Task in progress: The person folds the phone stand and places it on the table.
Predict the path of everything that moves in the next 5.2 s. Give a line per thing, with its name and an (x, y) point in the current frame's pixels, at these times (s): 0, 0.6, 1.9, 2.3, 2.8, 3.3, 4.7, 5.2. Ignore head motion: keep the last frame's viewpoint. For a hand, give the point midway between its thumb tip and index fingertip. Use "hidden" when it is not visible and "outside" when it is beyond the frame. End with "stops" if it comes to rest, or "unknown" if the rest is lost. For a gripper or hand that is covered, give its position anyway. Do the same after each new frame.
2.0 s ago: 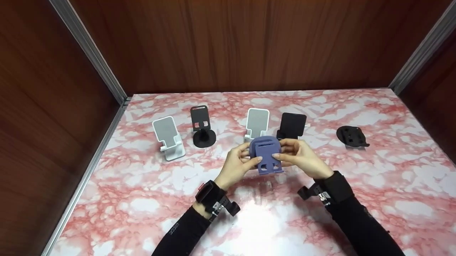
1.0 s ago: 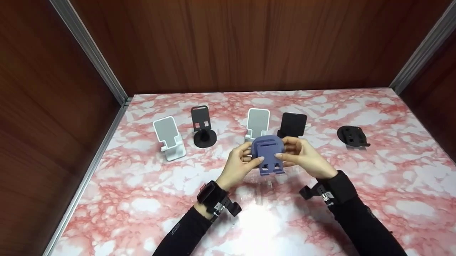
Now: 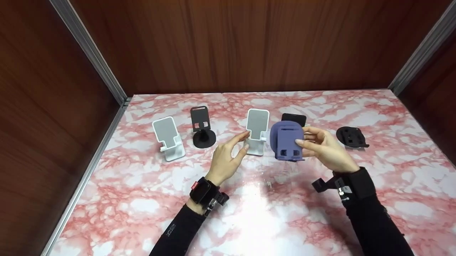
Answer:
purple phone stand: (287, 141) (312, 126) (328, 126) (324, 129) (322, 132) (320, 133) (328, 132) (328, 132)
left hand: (252, 136) (246, 136) (244, 137) (244, 138) (244, 138) (244, 138) (252, 142) (256, 146)
right hand: (299, 136) (325, 123) (335, 120) (331, 122) (331, 126) (331, 130) (317, 116) (308, 123)

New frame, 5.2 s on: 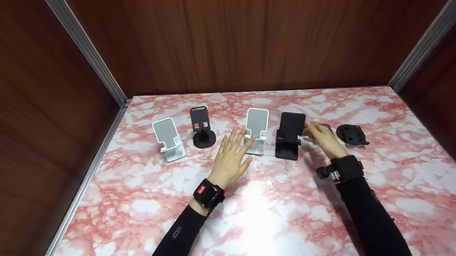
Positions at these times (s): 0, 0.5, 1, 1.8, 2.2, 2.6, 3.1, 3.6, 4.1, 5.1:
black phone stand with rectangular base: (289, 136) (289, 136) (290, 136) (292, 130) (284, 133) (278, 133) (270, 138) (269, 140) (271, 143) (272, 146)
left hand: (256, 145) (258, 148) (259, 149) (262, 149) (260, 146) (258, 144) (261, 147) (263, 152) (266, 154) (266, 156)
right hand: (307, 121) (301, 126) (301, 125) (304, 119) (297, 121) (292, 122) (284, 127) (282, 128) (276, 128) (277, 132)

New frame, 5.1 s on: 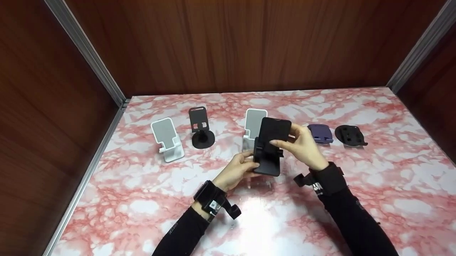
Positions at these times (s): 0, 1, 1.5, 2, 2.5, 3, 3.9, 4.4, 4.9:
black phone stand with rectangular base: (270, 146) (271, 151) (268, 153) (268, 153) (264, 148) stops
left hand: (264, 157) (266, 158) (262, 148) (267, 150) (261, 146) stops
right hand: (275, 132) (279, 134) (277, 138) (273, 142) (270, 142) (276, 135) (277, 142) (275, 144) (275, 147)

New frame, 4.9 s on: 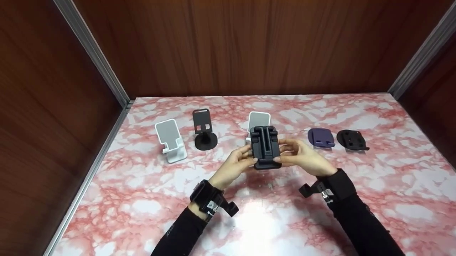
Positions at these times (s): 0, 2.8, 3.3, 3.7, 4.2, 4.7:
black phone stand with rectangular base: (266, 147) hidden (364, 171) stops

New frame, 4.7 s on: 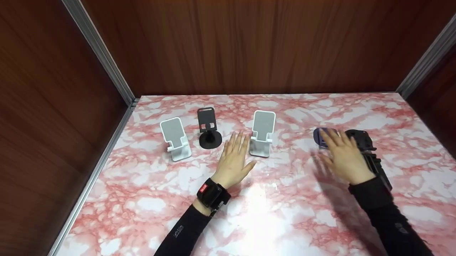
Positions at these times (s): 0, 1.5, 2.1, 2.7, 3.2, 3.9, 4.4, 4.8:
white phone stand with gray pad: (262, 134) (262, 134) (261, 134) (266, 135) (276, 139) (283, 141) (280, 144) (279, 144)
left hand: (255, 146) (256, 124) (258, 126) (262, 128) (271, 131) (279, 131) stops
right hand: (322, 139) (295, 141) unknown

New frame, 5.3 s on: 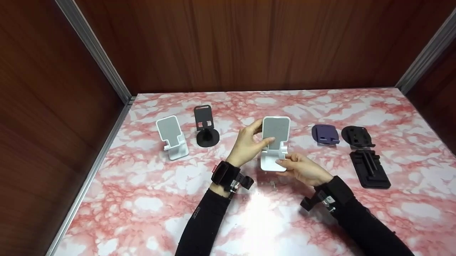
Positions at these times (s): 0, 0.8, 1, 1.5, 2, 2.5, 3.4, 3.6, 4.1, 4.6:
left hand: (277, 127) (274, 129) (273, 130) (274, 133) (275, 140) (283, 138) (275, 136) (275, 136) stops
right hand: (277, 158) (276, 159) (276, 159) (287, 144) (289, 145) (289, 144) (291, 145) stops

